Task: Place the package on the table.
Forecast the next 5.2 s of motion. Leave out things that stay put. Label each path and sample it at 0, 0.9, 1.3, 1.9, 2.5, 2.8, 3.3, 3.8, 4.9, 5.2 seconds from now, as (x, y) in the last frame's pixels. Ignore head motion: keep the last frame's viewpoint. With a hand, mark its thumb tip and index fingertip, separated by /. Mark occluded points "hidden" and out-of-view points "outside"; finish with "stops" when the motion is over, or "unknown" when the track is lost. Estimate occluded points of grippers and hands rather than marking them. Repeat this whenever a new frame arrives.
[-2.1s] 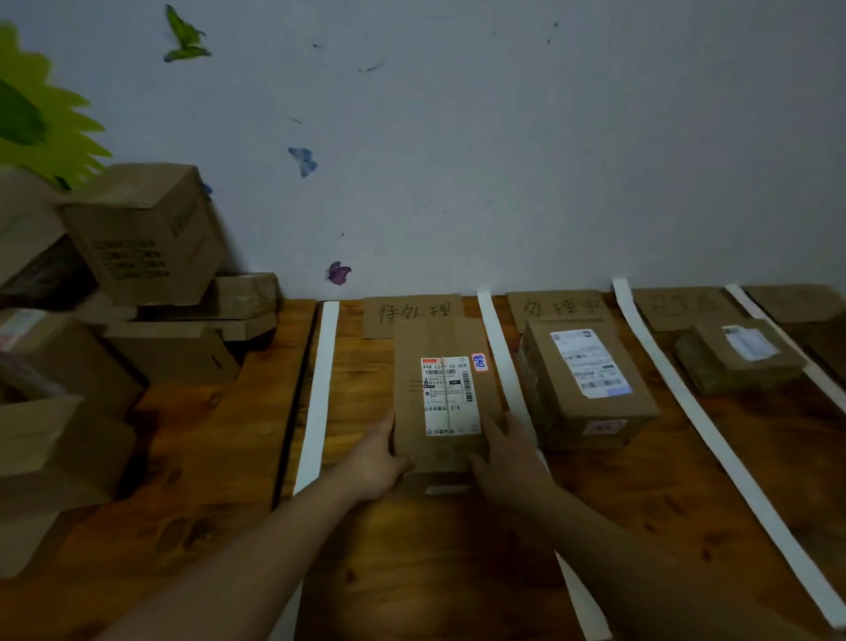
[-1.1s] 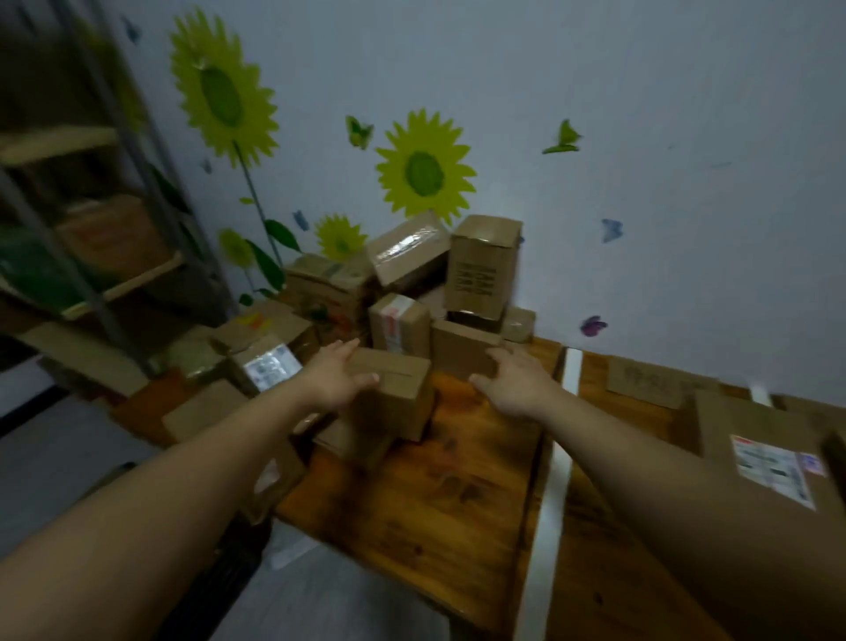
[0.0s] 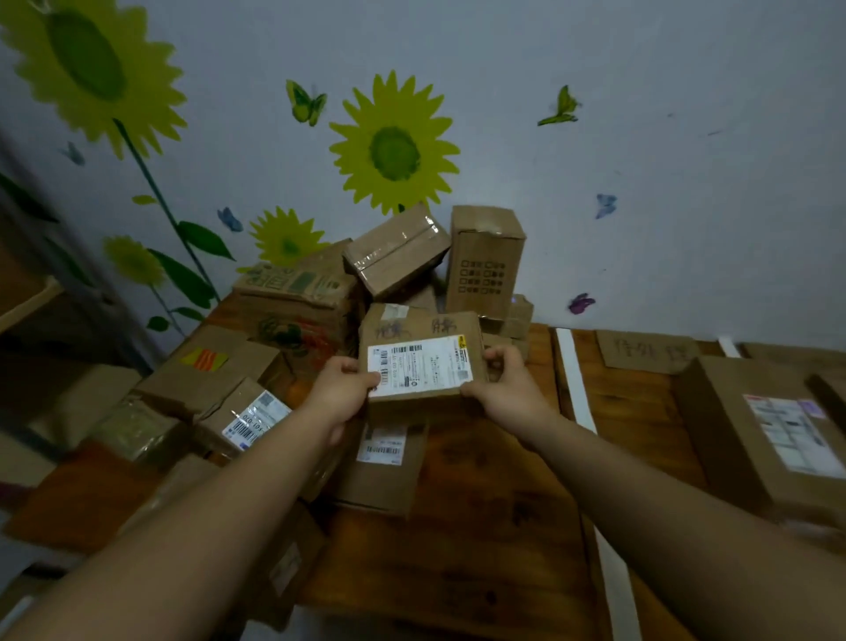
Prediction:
cardboard box with handwriting and yellow-cornered label: (422, 362) (773, 358) outside outside outside outside outside outside stops
left hand: (376, 372)/(367, 367) (719, 370)/(707, 341) outside outside outside outside outside outside outside outside
right hand: (459, 384)/(480, 351) outside outside outside outside outside outside outside outside (721, 514)/(643, 451)

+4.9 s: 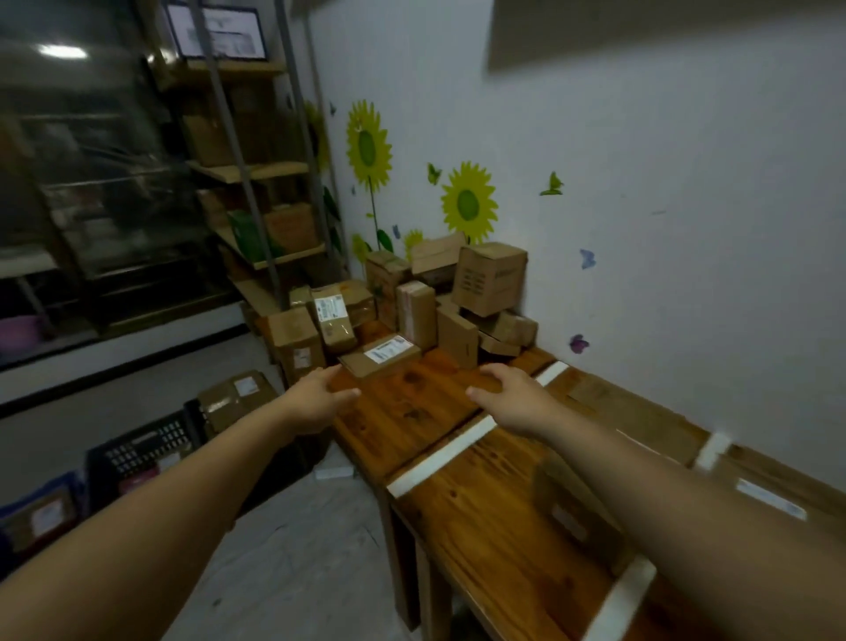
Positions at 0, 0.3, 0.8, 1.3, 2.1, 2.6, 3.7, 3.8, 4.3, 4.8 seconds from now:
narrow taped box with barcode label and handwriting: (333, 321) (333, 321) (333, 321) (333, 319) (347, 265) (401, 315) (534, 359) (544, 356) (715, 452) outside
left hand: (363, 386)/(352, 368) (308, 339)/(299, 326) (281, 290)/(278, 282) (323, 289)/(324, 281) (320, 262)/(327, 257) (379, 285)/(392, 285) (505, 326)/(522, 311) (510, 335)/(525, 330) (616, 453)/(644, 425) outside
right hand: (464, 382)/(477, 360) (385, 335)/(397, 323) (322, 312)/(338, 309) (339, 327)/(353, 333) (350, 278)/(362, 268) (419, 312)/(455, 308) (546, 379)/(593, 361) (567, 375)/(602, 363) (676, 454)/(782, 446) unknown

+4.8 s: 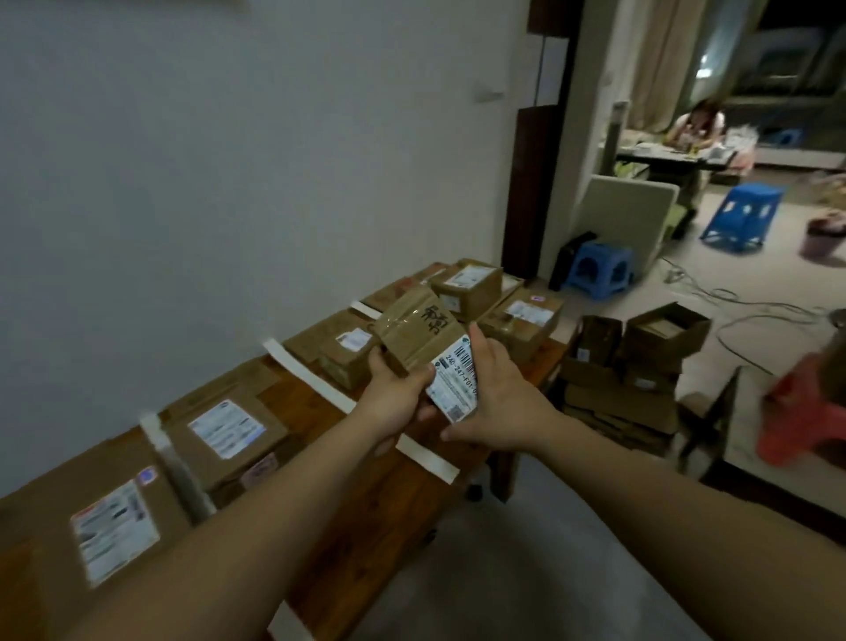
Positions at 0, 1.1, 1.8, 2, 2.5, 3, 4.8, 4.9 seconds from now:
narrow taped box with barcode label and handwriting: (430, 350) (541, 275) (526, 268) (538, 262) hidden hidden hidden hidden
left hand: (429, 365)/(389, 337) (509, 294)/(503, 294) (499, 290)/(490, 297) (495, 286)/(475, 297) (434, 384)/(380, 384) outside unknown
right hand: (437, 431)/(470, 316) (554, 299)/(543, 259) (526, 282)/(510, 268) (523, 266)/(506, 262) (448, 318)/(416, 320) (167, 620)/(121, 591) unknown

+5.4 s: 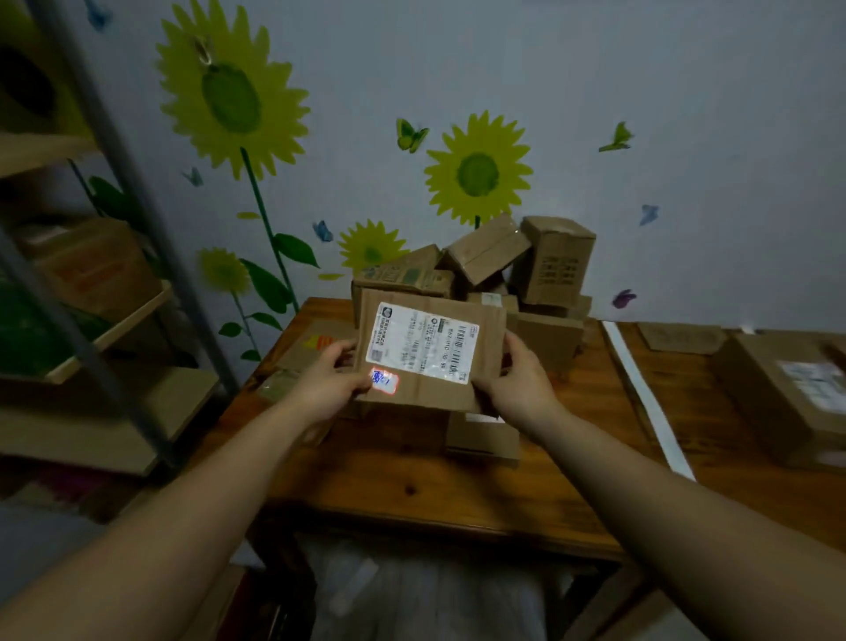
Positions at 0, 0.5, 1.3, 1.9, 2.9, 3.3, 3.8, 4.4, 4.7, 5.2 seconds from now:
cardboard box with large white label and red-blue sticker: (428, 350) (694, 376) (843, 410) (720, 364) (718, 377) stops
small parcel wrapped in yellowish tape: (280, 390) (280, 390) (280, 390) (280, 390) (280, 390) (280, 390) (280, 390) (296, 403) (294, 415) (392, 362)
left hand: (372, 384)/(361, 340) (647, 389)/(629, 351) (831, 385)/(771, 350) (741, 370)/(710, 336) (633, 349)/(598, 323) (440, 384)/(402, 357) (324, 373)/(288, 355) (290, 384)/(280, 384) (277, 395)/(271, 401) (348, 332)/(366, 346)
right hand: (464, 367)/(491, 324) (792, 419)/(824, 365) outside (787, 392)/(784, 367) (690, 348)/(681, 337) (525, 363)/(524, 348) (393, 359)/(396, 344) (307, 393)/(321, 396) (311, 410)/(320, 411) (400, 344)/(423, 334)

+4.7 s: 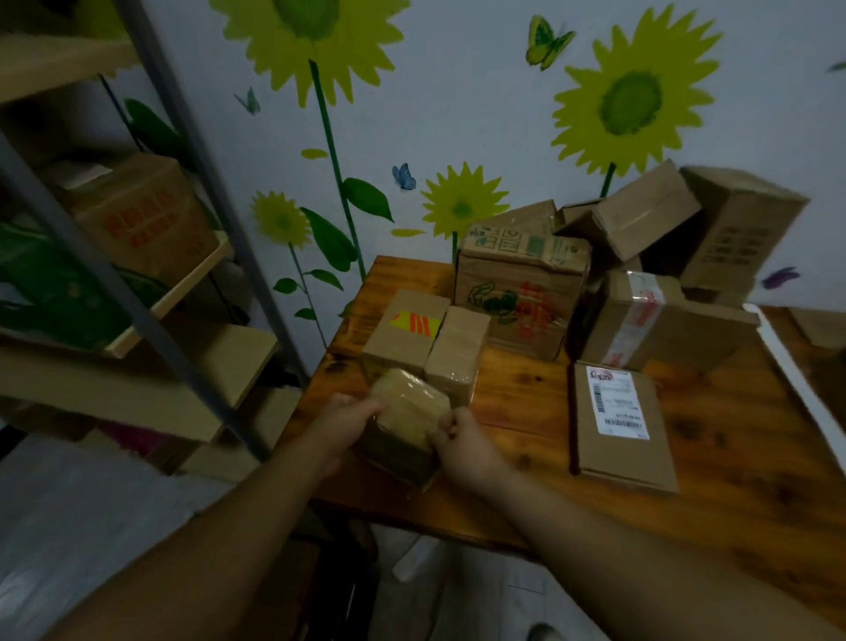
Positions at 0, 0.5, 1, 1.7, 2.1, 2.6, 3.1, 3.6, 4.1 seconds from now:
small parcel wrapped in yellowish tape: (404, 426) (586, 397) outside outside outside outside outside stops
left hand: (386, 402)/(374, 405) (524, 350)/(529, 361) outside outside outside outside (736, 459)/(673, 413) (623, 438)/(578, 410) (620, 450)/(585, 432)
right hand: (430, 424)/(437, 423) (620, 380)/(625, 354) outside outside outside outside (828, 455)/(807, 409) (681, 460)/(667, 441) (685, 469)/(670, 441)

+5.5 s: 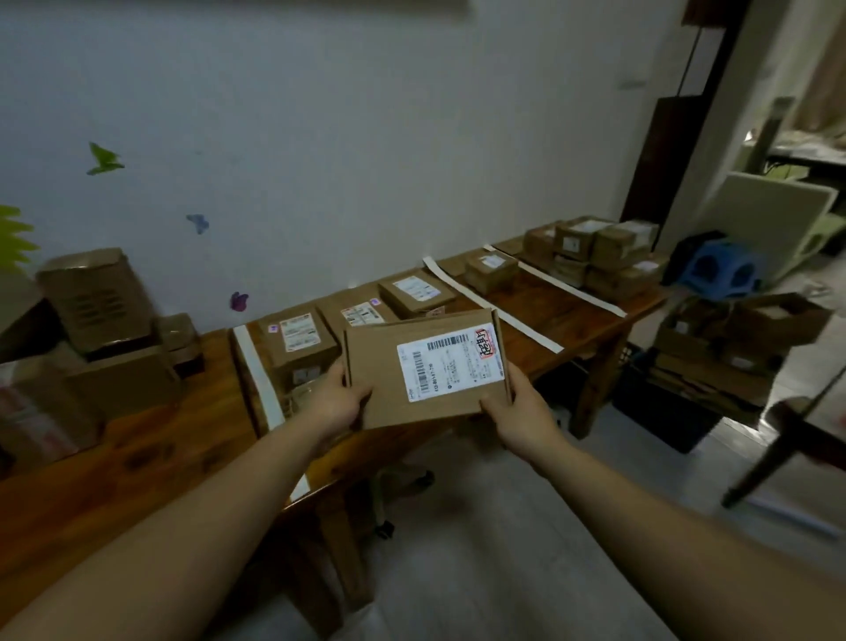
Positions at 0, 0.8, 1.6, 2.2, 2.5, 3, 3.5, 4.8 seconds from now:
flat cardboard mailer with barcode label: (427, 367) (487, 310) (484, 272) (464, 283) (460, 294) (459, 284) (459, 284) hidden
small box with red-printed white tape: (37, 412) (37, 412) (37, 412) (37, 412) (37, 412) (37, 412) (37, 412) (24, 429)
left hand: (369, 379)/(358, 351) (452, 293)/(435, 281) (469, 268)/(465, 266) (445, 305)/(434, 286) (445, 306)/(432, 285) (411, 283)/(385, 270) (247, 338)/(198, 323) outside
right hand: (481, 390)/(489, 355) (532, 307)/(532, 307) (503, 295)/(492, 269) (479, 298)/(468, 286) (475, 311)/(463, 304) (424, 271)/(413, 267) (293, 311)/(282, 302) (21, 400)/(27, 390)

